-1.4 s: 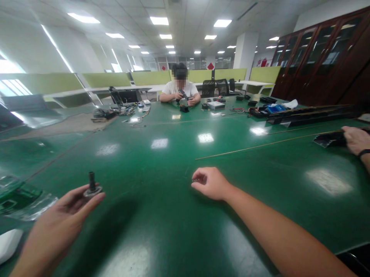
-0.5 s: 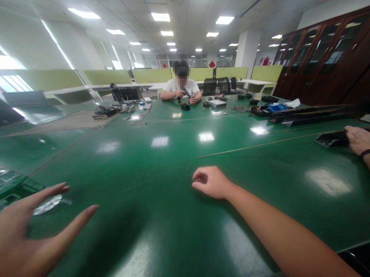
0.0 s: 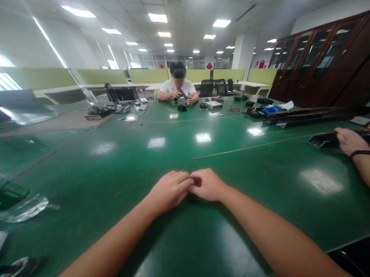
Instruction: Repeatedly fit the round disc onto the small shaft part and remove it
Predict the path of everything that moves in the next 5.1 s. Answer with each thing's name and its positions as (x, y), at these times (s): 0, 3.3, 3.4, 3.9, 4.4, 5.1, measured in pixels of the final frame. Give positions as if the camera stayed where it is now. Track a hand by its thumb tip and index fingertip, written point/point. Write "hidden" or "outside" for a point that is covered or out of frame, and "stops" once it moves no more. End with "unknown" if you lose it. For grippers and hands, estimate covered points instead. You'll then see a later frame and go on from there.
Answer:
metal shaft part with round disc: (20, 267) (123, 194) (156, 184) (184, 182) (182, 180) (181, 180)
left hand: (188, 188)/(193, 187) (134, 201)/(132, 186) (161, 192)/(162, 182) (184, 187)/(186, 181) (186, 186)/(187, 177) (185, 184)/(184, 177)
right hand: (188, 187)/(191, 189) (186, 192)/(187, 187) (187, 191)/(189, 187) (189, 189)/(189, 185) (191, 184)/(189, 178) (191, 185)/(188, 181)

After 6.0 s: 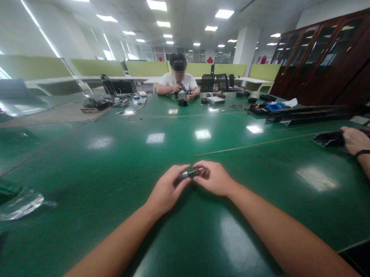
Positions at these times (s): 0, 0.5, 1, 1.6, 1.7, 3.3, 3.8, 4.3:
metal shaft part with round disc: (187, 174) (187, 178) (186, 175) (184, 175) (183, 175) hidden hidden (16, 274)
left hand: (188, 179)/(190, 167) (190, 183)/(192, 175) (188, 181)/(189, 171) stops
right hand: (196, 179)/(192, 169) (196, 181)/(192, 177) (196, 180)/(194, 177) (195, 178)/(195, 175) (196, 177)/(195, 174) (198, 174)/(198, 172) (197, 176)/(198, 174) (193, 182)/(194, 181)

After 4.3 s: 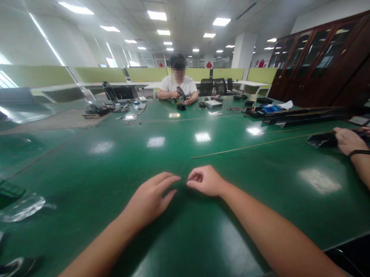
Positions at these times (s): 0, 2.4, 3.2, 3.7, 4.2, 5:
metal shaft part with round disc: (21, 266) (104, 198) (181, 186) (180, 186) (179, 183) (174, 175)
left hand: (174, 191)/(180, 180) (120, 199)/(117, 190) (183, 188)/(186, 182) (183, 188)/(185, 181) (184, 188)/(186, 181) (183, 182)/(178, 170)
right hand: (188, 184)/(189, 183) (186, 190)/(187, 186) (187, 193)/(190, 189) (185, 192)/(190, 189) (185, 190)/(190, 189) (185, 186)/(190, 188)

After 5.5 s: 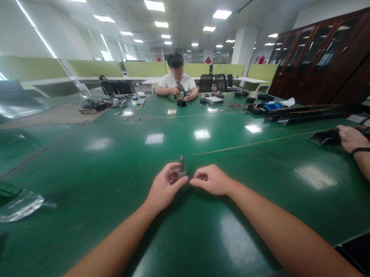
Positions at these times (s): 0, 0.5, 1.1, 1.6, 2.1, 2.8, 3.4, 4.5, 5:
left hand: (188, 178)/(182, 167) (187, 179)/(184, 170) (188, 181)/(190, 174) (190, 182)/(188, 174) (189, 181)/(187, 172) (186, 179)/(184, 171) (183, 178)/(180, 170) unknown
right hand: (191, 183)/(194, 185) (191, 183)/(195, 184) (193, 183)/(191, 176) (195, 181)/(192, 177) (195, 180)/(194, 177) (196, 177)/(195, 174) stops

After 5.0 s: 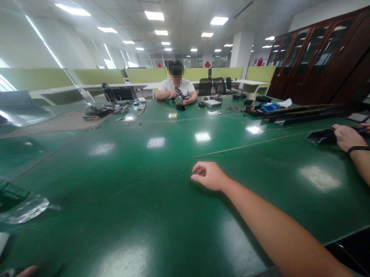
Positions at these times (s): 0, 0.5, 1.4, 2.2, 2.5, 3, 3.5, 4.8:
metal shaft part with round disc: hidden (8, 274) hidden hidden (153, 175) (179, 177) (181, 177) (181, 179)
right hand: (193, 178)/(193, 174) (190, 184)/(191, 183) (187, 191)/(188, 187) (188, 191)/(188, 188) (191, 188)/(190, 183) (189, 188)/(187, 182) (191, 187)/(188, 181) (193, 183)/(189, 178)

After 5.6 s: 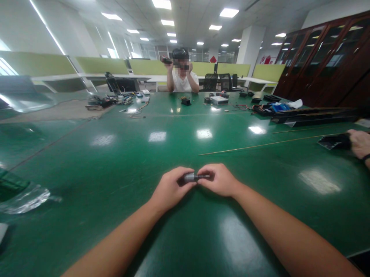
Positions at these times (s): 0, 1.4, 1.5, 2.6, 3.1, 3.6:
metal shaft part with round disc: (190, 177) (187, 175) (187, 175) hidden hidden (24, 269)
right hand: (200, 182)/(197, 179) (201, 178)/(200, 176) (201, 177)/(201, 177) (201, 168)/(205, 174) (202, 165)/(205, 176) (198, 175)/(200, 180)

